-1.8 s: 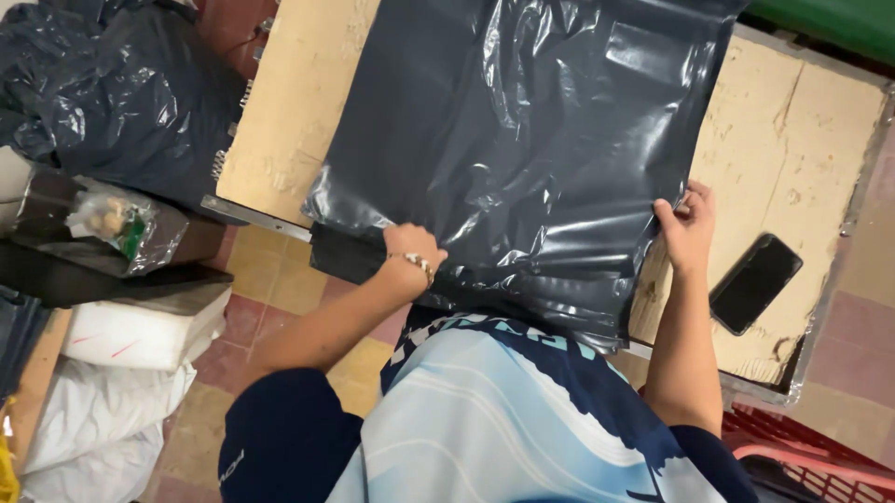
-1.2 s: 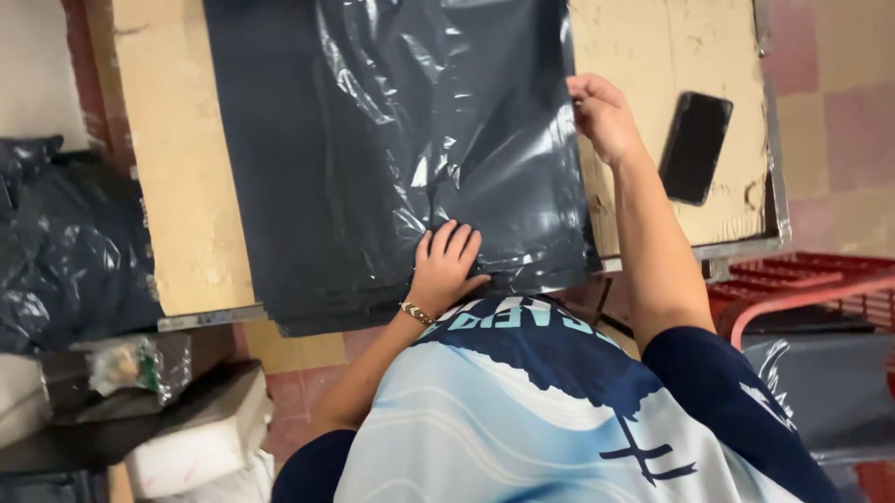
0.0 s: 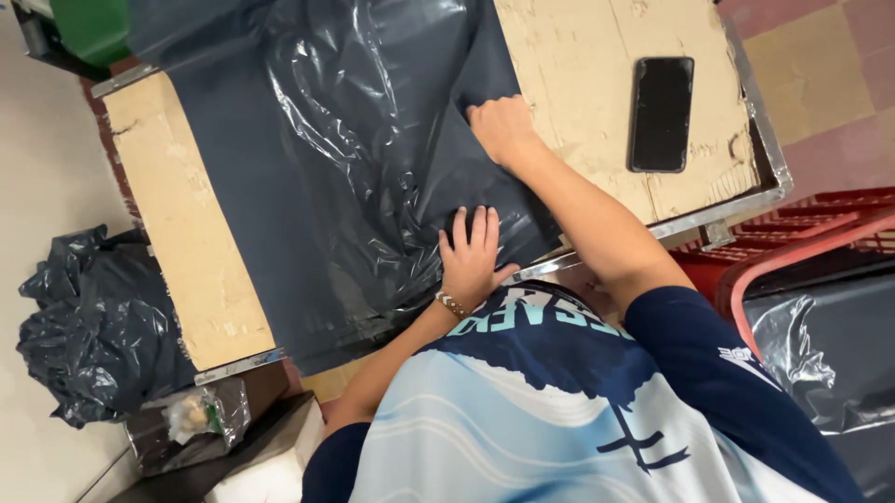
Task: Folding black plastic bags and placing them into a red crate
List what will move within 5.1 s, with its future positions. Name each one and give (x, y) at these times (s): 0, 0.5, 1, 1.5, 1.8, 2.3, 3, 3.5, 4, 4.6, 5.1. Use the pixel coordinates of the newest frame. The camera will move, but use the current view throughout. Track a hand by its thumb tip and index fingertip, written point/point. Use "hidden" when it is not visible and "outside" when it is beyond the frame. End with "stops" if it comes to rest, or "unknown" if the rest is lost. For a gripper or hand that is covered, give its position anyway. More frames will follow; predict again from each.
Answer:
black plastic bag bundle: (350, 140) (347, 138) (343, 147) (369, 176) (371, 174) (369, 178) (372, 168) (372, 156) (414, 201) (336, 40) (357, 73)
left hand: (515, 265)/(490, 209) (445, 234)/(439, 240) (222, 182)/(221, 186) (490, 256)/(490, 254) (513, 277)/(513, 274) (533, 315)/(538, 303) (350, 271)/(364, 243) (292, 298)/(303, 297) (181, 391)/(155, 377) (263, 210)/(258, 230) (272, 270)/(271, 278)
right hand: (475, 119)/(478, 125) (492, 133)/(491, 129) (478, 217)/(473, 199) (536, 270)/(542, 266) (572, 242)/(561, 236) (518, 194)/(538, 192) (548, 151)/(556, 136) (555, 181)/(552, 124) unknown

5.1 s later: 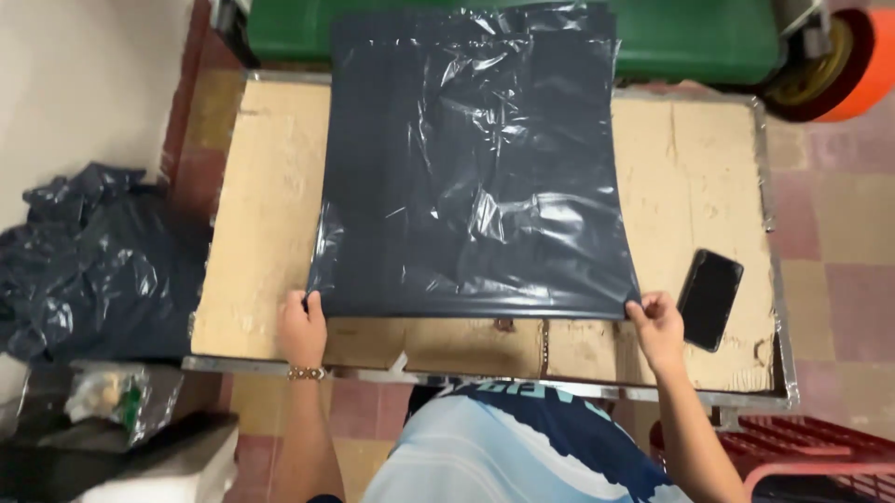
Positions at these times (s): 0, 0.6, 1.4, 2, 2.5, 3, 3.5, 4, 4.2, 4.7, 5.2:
black plastic bag bundle: (471, 168) (478, 198) (477, 201) (468, 199) (473, 204) (479, 190) (478, 231) (474, 238) (472, 240) (480, 247) (472, 201)
left hand: (313, 292)/(307, 299) (434, 322)/(424, 281) (433, 176)/(427, 141) (434, 135)/(421, 105) (455, 150)/(450, 118) (445, 153)/(442, 120) (372, 166)/(369, 137) (326, 177)/(331, 158) (310, 160)/(310, 137) (388, 162)/(379, 131) (317, 112)/(320, 116)
right hand: (630, 304)/(640, 305) (526, 329)/(535, 288) (483, 174)/(487, 144) (566, 90)/(606, 86) (580, 85)/(613, 82) (604, 103)/(644, 55) (599, 161)/(600, 161) (603, 174)/(600, 174) (622, 174)/(605, 167) (562, 158)/(575, 129) (637, 129)/(635, 124)

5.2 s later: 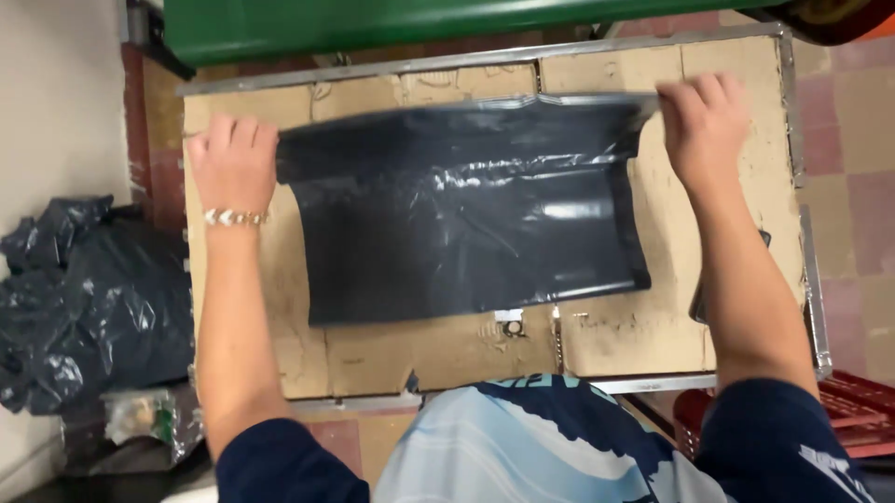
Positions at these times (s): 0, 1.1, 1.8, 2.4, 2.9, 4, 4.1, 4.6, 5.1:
black plastic bag bundle: (468, 210) (469, 245) (476, 248) (472, 243) (481, 271) (552, 268) (554, 269) (724, 405) outside
left hand: (267, 133)/(271, 138) (345, 313)/(346, 314) (392, 285)/(349, 259) (378, 257)/(335, 222) (438, 370)/(434, 362) (509, 239)/(486, 222) (516, 233)/(501, 216) (649, 412)/(640, 390) outside/(856, 486)
right hand: (661, 97)/(659, 91) (620, 280)/(626, 280) (562, 263)/(594, 218) (581, 217)/(624, 177) (439, 355)/(433, 336) (564, 350)/(578, 350) (567, 352)/(586, 345) (707, 432)/(777, 411) outside

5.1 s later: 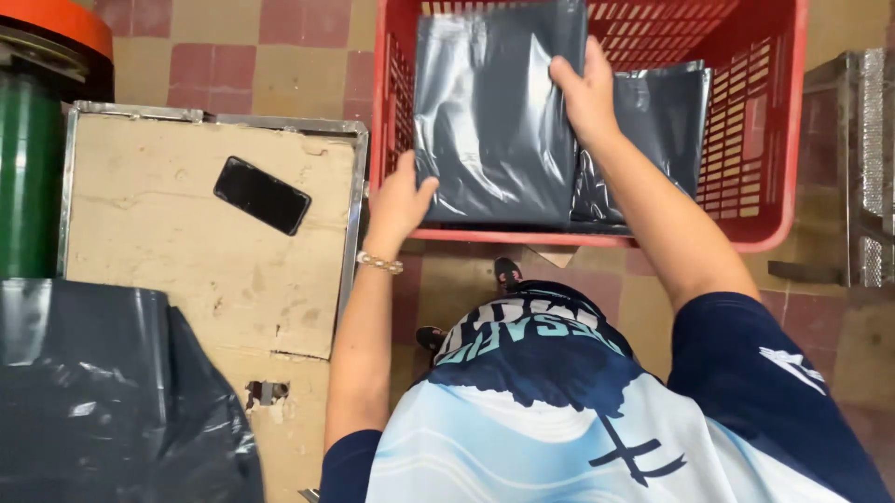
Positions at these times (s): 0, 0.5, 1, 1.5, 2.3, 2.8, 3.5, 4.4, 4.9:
black plastic bag bundle: (496, 115) (525, 141) (451, 159) stops
black plastic bag bundle: (119, 398) (119, 398) (119, 398) (136, 429) (181, 420) (204, 467) (118, 430) (190, 427) (186, 444)
left hand: (430, 184)/(413, 157) (370, 320)/(368, 308) (328, 441)/(325, 432) outside outside outside outside outside outside
right hand: (552, 61)/(558, 36) (566, 99)/(586, 62) (235, 298)/(221, 263) (186, 322)/(185, 315) (235, 330)/(248, 316) (300, 343)/(313, 332) (167, 325)/(181, 288) (294, 313)/(299, 299) (297, 454)/(256, 452)

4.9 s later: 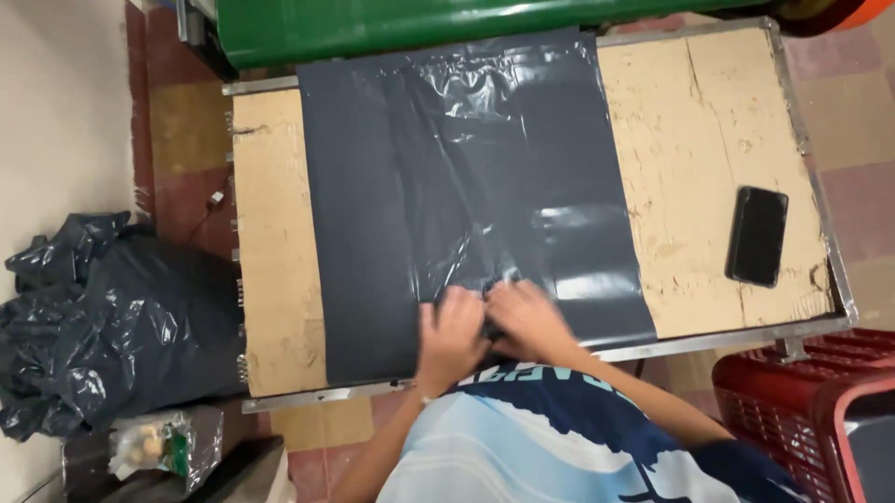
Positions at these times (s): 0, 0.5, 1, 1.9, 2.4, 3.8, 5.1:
black plastic bag bundle: (473, 210) (464, 196) (472, 202) (486, 229) (483, 224) (458, 263) (500, 254)
left hand: (479, 330)/(465, 294) (464, 237)/(456, 195) (473, 172)/(465, 132) (333, 196)/(319, 175) (431, 174)/(420, 135) (416, 306)/(408, 286) (414, 329)/(400, 288)
right hand: (504, 331)/(500, 292) (480, 216)/(478, 184) (556, 86)/(603, 68) (597, 151)/(594, 145) (499, 156)/(500, 120) (531, 305)/(535, 274) (498, 288)/(509, 234)

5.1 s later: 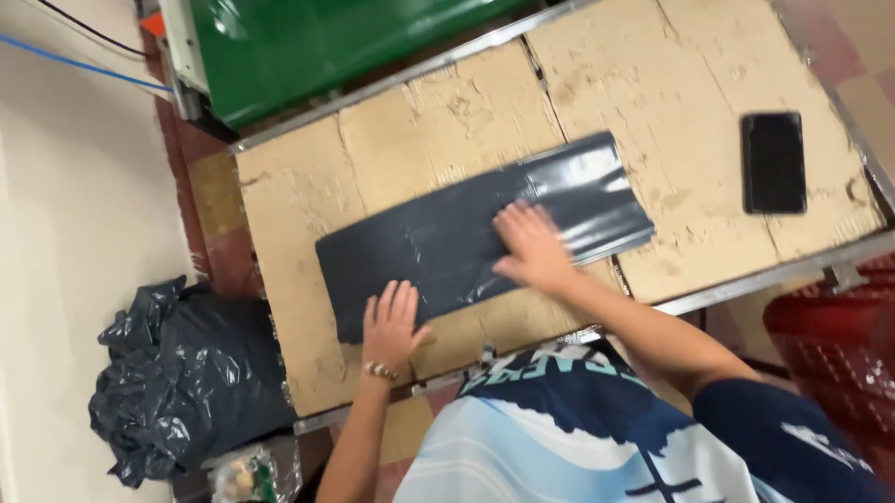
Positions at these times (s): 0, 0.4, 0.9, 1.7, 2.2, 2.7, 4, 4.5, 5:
black plastic bag bundle: (482, 235) (502, 272) (543, 226) (545, 227) (729, 286) outside outside stops
left hand: (430, 325)/(410, 288) (492, 319)/(488, 312) (467, 238)/(461, 242) (515, 206)/(496, 190) (678, 292)/(674, 295) outside outside (867, 462)/(868, 453) (538, 374)/(537, 369)
right hand: (497, 269)/(501, 216) (481, 351)/(478, 339) (559, 294)/(557, 285) (598, 237)/(635, 215) (834, 310)/(860, 278) outside outside outside (593, 206)/(598, 189)

